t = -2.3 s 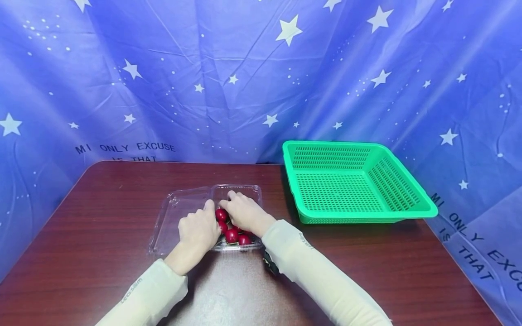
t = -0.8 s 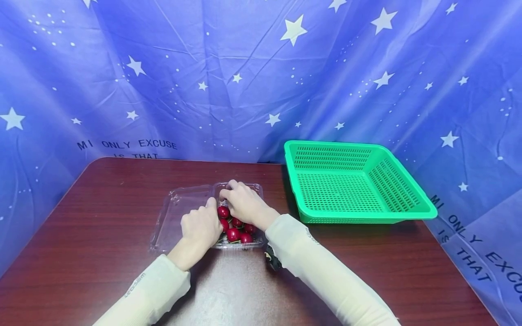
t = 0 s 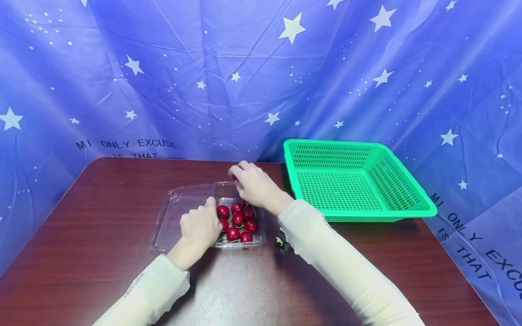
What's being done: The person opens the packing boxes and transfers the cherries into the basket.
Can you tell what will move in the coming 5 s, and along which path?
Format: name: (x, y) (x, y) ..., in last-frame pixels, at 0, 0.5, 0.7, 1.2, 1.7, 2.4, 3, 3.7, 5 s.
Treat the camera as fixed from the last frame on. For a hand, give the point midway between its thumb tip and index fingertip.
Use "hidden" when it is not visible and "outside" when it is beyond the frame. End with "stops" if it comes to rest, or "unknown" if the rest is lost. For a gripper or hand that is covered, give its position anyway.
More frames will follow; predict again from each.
red cherry: hidden (261, 162) (270, 159) (298, 156) (317, 161) (333, 174) (339, 180) (339, 184) (353, 201)
right hand: (240, 179) (266, 164) (275, 160) (301, 156) (322, 160) (339, 175) (343, 182) (343, 185) (340, 181)

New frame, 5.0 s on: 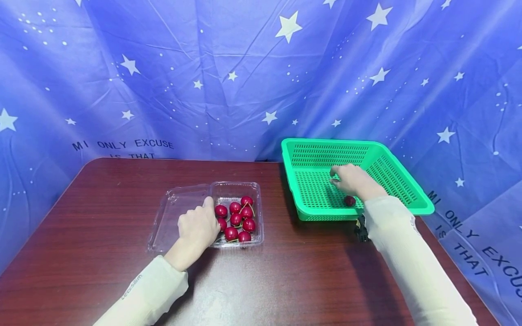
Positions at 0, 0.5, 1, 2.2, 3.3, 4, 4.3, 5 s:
right hand: (338, 180) (336, 175) (331, 167) (280, 161) (249, 193) (250, 203) stops

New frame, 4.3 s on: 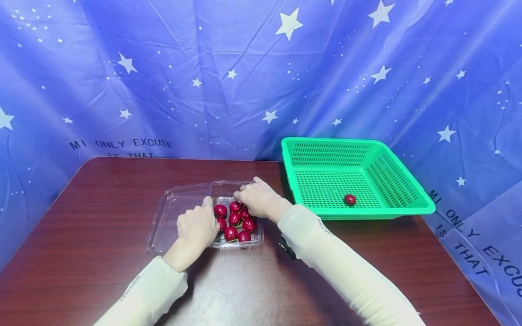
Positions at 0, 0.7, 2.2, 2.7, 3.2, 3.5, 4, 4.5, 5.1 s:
red cherry: (243, 204) hidden hidden hidden (244, 192) (248, 185) (267, 168) (283, 162) (306, 159)
right hand: (250, 205) (248, 205) (249, 205) (249, 199) (250, 195) (253, 188) (270, 170) (286, 163) (312, 161)

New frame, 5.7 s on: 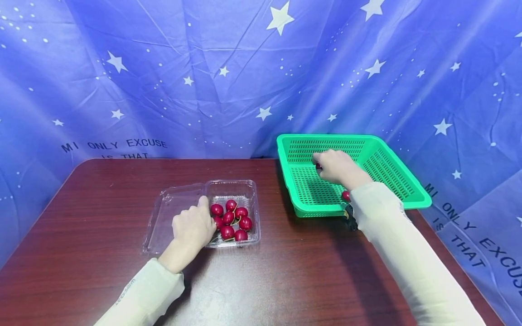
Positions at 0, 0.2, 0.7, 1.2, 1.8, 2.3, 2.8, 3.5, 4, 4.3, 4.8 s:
red cherry: (319, 166) (325, 169) (332, 173) (334, 177) (333, 182) (335, 188) stops
right hand: (326, 167) (333, 172) (340, 176) (340, 180) (339, 184) (338, 185) (339, 183) (331, 174) (317, 159) (307, 157) (270, 170)

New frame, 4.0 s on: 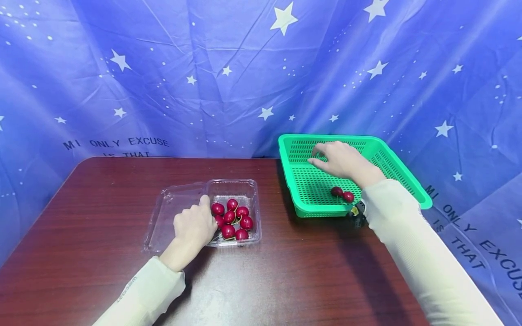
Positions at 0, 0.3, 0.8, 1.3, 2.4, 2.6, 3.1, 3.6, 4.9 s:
right hand: (319, 160) (309, 157) (272, 170) (245, 187) (222, 209) (223, 209) (226, 210) (226, 211) (226, 206)

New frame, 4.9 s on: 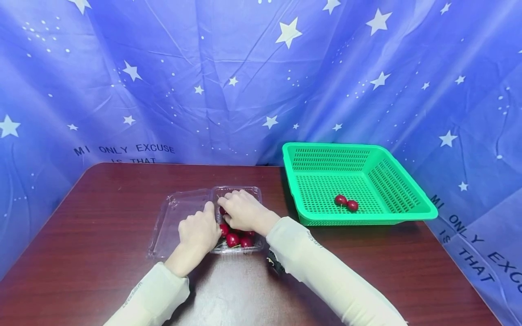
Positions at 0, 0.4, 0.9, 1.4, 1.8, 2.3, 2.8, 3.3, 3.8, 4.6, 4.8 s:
red cherry: (223, 210) (227, 206) (234, 197) (251, 183) (261, 175) (280, 167) (306, 166) (327, 170) (339, 175) (349, 183) (351, 184)
right hand: (231, 212) (234, 209) (240, 200) (254, 184) (264, 177) (282, 169) (309, 168) (330, 171) (342, 176) (353, 187) (355, 188)

